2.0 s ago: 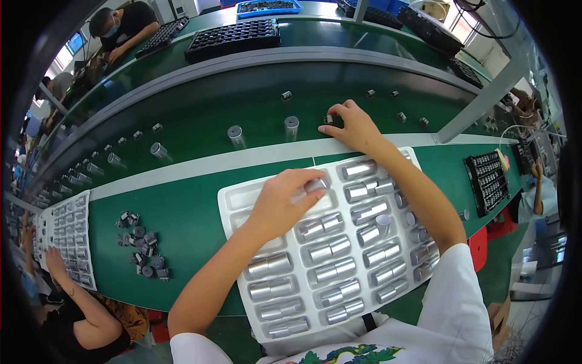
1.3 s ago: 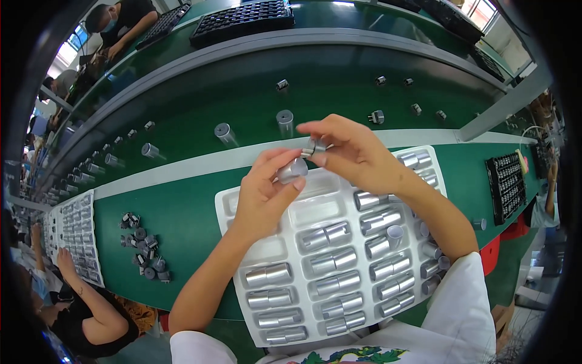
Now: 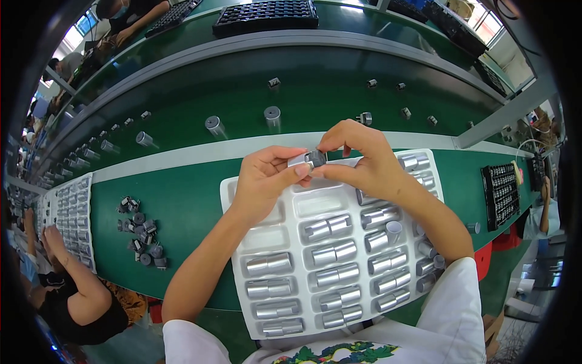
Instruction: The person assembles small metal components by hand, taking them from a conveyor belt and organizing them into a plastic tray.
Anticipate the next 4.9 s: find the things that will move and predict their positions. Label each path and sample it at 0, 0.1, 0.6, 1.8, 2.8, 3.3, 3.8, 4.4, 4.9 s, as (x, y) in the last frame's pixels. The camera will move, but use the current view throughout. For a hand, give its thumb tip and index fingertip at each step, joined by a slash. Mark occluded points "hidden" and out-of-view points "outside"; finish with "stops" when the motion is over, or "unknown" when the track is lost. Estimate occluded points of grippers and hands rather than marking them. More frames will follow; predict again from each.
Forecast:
silver cylindrical shell: (298, 163) (297, 161) (297, 176) (245, 116) stops
gray plug insert: (316, 158) (314, 159) (300, 176) (241, 108) stops
silver cylindrical shell: (316, 229) (316, 229) (316, 229) (314, 233) (285, 163) (282, 175) (304, 170) (347, 124) (306, 125)
gray plug insert: (365, 118) (365, 118) (365, 118) (354, 102) (295, 172) (287, 181) (299, 168) (347, 117) (306, 118)
silver cylindrical shell: (339, 224) (339, 224) (339, 224) (339, 224) (339, 224) (339, 224) (339, 224) (333, 228) (317, 180)
gray plug insert: (406, 113) (406, 113) (406, 113) (406, 113) (406, 113) (406, 113) (406, 113) (368, 110) (347, 109)
left hand: (300, 167)/(305, 151) (304, 165)/(308, 147) (316, 181)/(321, 153) (320, 243)/(329, 222) (276, 143)/(292, 141) (287, 148)/(294, 159) (311, 174)/(313, 168) (336, 238)/(350, 220) (320, 192)/(327, 174)
right hand: (322, 173)/(328, 152) (321, 175)/(325, 154) (312, 186)/(308, 166) (354, 93)/(347, 96) (311, 178)/(310, 157) (304, 185)/(306, 166) (306, 180)/(316, 164) (337, 126)/(339, 107) (349, 119)/(355, 103)

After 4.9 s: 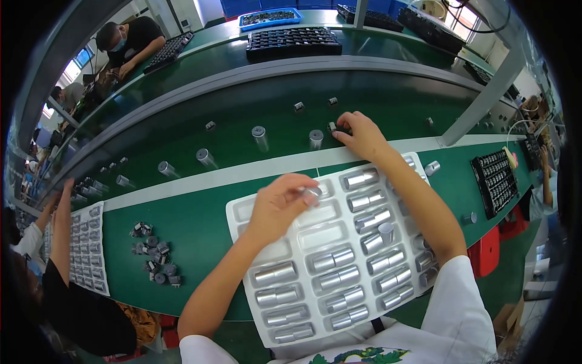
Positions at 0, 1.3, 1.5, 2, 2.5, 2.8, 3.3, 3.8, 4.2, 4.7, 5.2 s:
silver cylindrical shell: (310, 193) (284, 171) (289, 171) (294, 179) (325, 138) (305, 138) stops
gray plug insert: (333, 127) (296, 166) (292, 168) (294, 175) (328, 133) (281, 138) stops
silver cylindrical shell: (322, 263) (322, 263) (322, 263) (322, 263) (320, 254) (322, 260) (321, 211) (281, 166) (279, 180) (288, 185) (291, 195)
gray plug insert: (372, 131) (372, 131) (372, 131) (372, 131) (351, 131) (344, 131) (342, 114) (308, 149) (293, 170) (291, 180) (303, 193)
left hand: (314, 203)/(319, 187) (286, 177)/(286, 159) (294, 178)/(297, 162) (305, 190)/(305, 171) (327, 267)/(335, 247) (325, 272)/(330, 255) (307, 222)/(307, 214) (264, 163)/(272, 156) (266, 158)/(280, 174) (294, 175)/(296, 182) (308, 196)/(298, 188)
right hand: (337, 136)/(340, 120) (308, 183)/(305, 161) (305, 185)/(306, 163) (302, 195)/(302, 175) (328, 143)/(330, 130) (336, 138)/(338, 125) (334, 120)/(332, 112) (309, 164)/(304, 140) (304, 185)/(291, 158) (303, 191)/(289, 157) (304, 203)/(294, 186)

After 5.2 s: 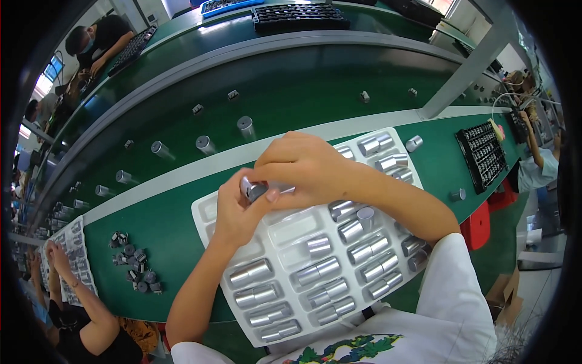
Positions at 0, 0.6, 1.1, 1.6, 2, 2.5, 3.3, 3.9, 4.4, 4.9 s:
silver cylindrical shell: (252, 189) (229, 177) (242, 180) (302, 116) (218, 139) stops
gray plug insert: (257, 191) (228, 182) (244, 183) (300, 108) (215, 133) stops
silver cylindrical shell: (317, 245) (317, 245) (317, 245) (314, 250) (314, 239) (254, 166) (248, 167) (254, 176) (256, 163) (286, 122)
gray plug insert: (365, 96) (365, 96) (365, 96) (365, 96) (349, 97) (305, 85) (253, 162) (256, 180) (254, 165) (286, 115)
left hand: (276, 186)/(266, 178) (264, 174)/(259, 167) (271, 180)/(270, 169) (321, 263)/(331, 246) (312, 246)/(322, 232) (235, 160)/(251, 150) (228, 153)/(245, 161) (270, 168)/(274, 166) (266, 169)/(275, 166) (262, 287)/(262, 268)
right hand: (272, 195)/(258, 177) (263, 187)/(249, 170) (267, 192)/(252, 173) (302, 121)/(299, 102) (343, 99)/(349, 83) (313, 96)/(306, 83) (273, 169)/(253, 141) (274, 190)/(252, 168) (272, 174)/(260, 150) (290, 135)/(292, 116)

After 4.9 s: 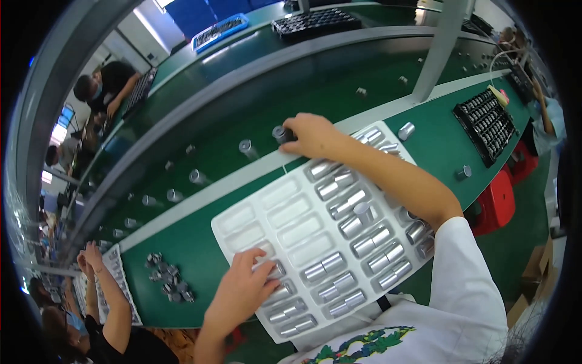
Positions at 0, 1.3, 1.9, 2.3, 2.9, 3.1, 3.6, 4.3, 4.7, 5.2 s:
silver cylindrical shell: (283, 137) (232, 159) stops
gray plug insert: (278, 132) (229, 154) stops
silver cylindrical shell: (271, 269) (255, 186) (264, 194) (261, 199) (258, 161) (285, 116) (274, 129) stops
gray plug insert: (361, 92) (257, 159) (268, 189) (265, 199) (254, 159) (283, 114) (272, 123) stops
silver cylindrical shell: (256, 277) (256, 277) (256, 277) (256, 277) (256, 277) (256, 277) (254, 278) (253, 278) (265, 212) (247, 188)
gray plug insert: (403, 80) (403, 80) (403, 80) (403, 80) (403, 80) (403, 80) (403, 80) (313, 72) (255, 161) (261, 167)
left hand: (276, 285)/(273, 268) (233, 192)/(244, 176) (237, 195)/(248, 192) (258, 199)/(264, 188) (253, 202)/(256, 185) (261, 201)/(264, 191) (268, 207)/(269, 201) (261, 293)/(258, 271) (262, 220)/(262, 201) (228, 185)/(245, 176)
right hand: (287, 148)/(287, 131) (254, 169)/(240, 156) (270, 198)/(252, 184) (264, 206)/(256, 191) (262, 170)/(259, 153) (289, 125)/(290, 114) (340, 91)/(346, 70) (316, 73)/(315, 66) (254, 152)/(244, 156) (261, 175)/(249, 162)

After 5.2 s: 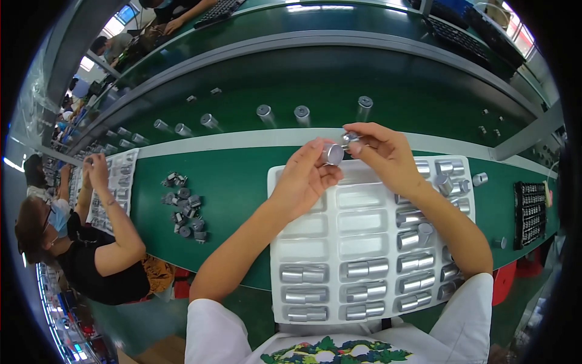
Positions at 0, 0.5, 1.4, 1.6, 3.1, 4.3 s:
silver cylindrical shell: (332, 154) (329, 169) (330, 183) (324, 181) (362, 115) (362, 115)
gray plug insert: (350, 139) (343, 172) (332, 188) hidden (363, 108) (363, 108)
silver cylindrical shell: (356, 293) (356, 293) (356, 293) (356, 293) (371, 276) (328, 147)
left hand: (314, 141)/(334, 140) (321, 143)/(337, 160) (361, 180)/(358, 175) (356, 181)/(357, 173) (365, 299)/(373, 281) (318, 149)/(320, 130)
right hand: (354, 149)/(347, 130) (353, 181)/(348, 160) (348, 200)/(345, 171) (346, 194)/(338, 173) (468, 115)/(471, 100) (359, 145)/(355, 132)

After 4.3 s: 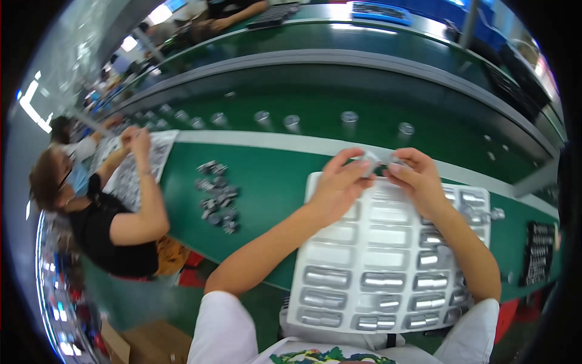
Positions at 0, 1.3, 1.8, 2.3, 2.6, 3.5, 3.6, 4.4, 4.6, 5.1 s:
silver cylindrical shell: (367, 163) (365, 171) (364, 177) (369, 186) (375, 197) (397, 160) (410, 144) (406, 138) stops
gray plug insert: (389, 165) (396, 160) (385, 177) (386, 193) (389, 184) (398, 156) (410, 139) (409, 131) stops
silver cylindrical shell: hidden hidden hidden (449, 196) (449, 196) hidden hidden (395, 166) (391, 158) (394, 166)
gray plug insert: hidden (488, 154) (488, 154) (488, 154) (488, 154) (488, 154) (488, 154) (441, 136) (431, 145) (420, 156)
left hand: (359, 164)/(362, 147) (353, 161)/(367, 160) (353, 162)/(366, 170) (382, 210)/(379, 180) (380, 208)/(384, 196) (385, 185)/(378, 168) (395, 198)/(393, 177) (392, 173)/(395, 160) (383, 161)/(387, 144) (380, 158)/(392, 155)
right hand: (394, 166)/(392, 154) (395, 175)/(398, 151) (381, 192)/(383, 176) (378, 208)/(383, 194) (372, 216)/(376, 190) (392, 170)/(396, 158) (407, 150)/(411, 138) (438, 144)/(438, 133) (433, 146)/(420, 135) (412, 177)/(415, 148)

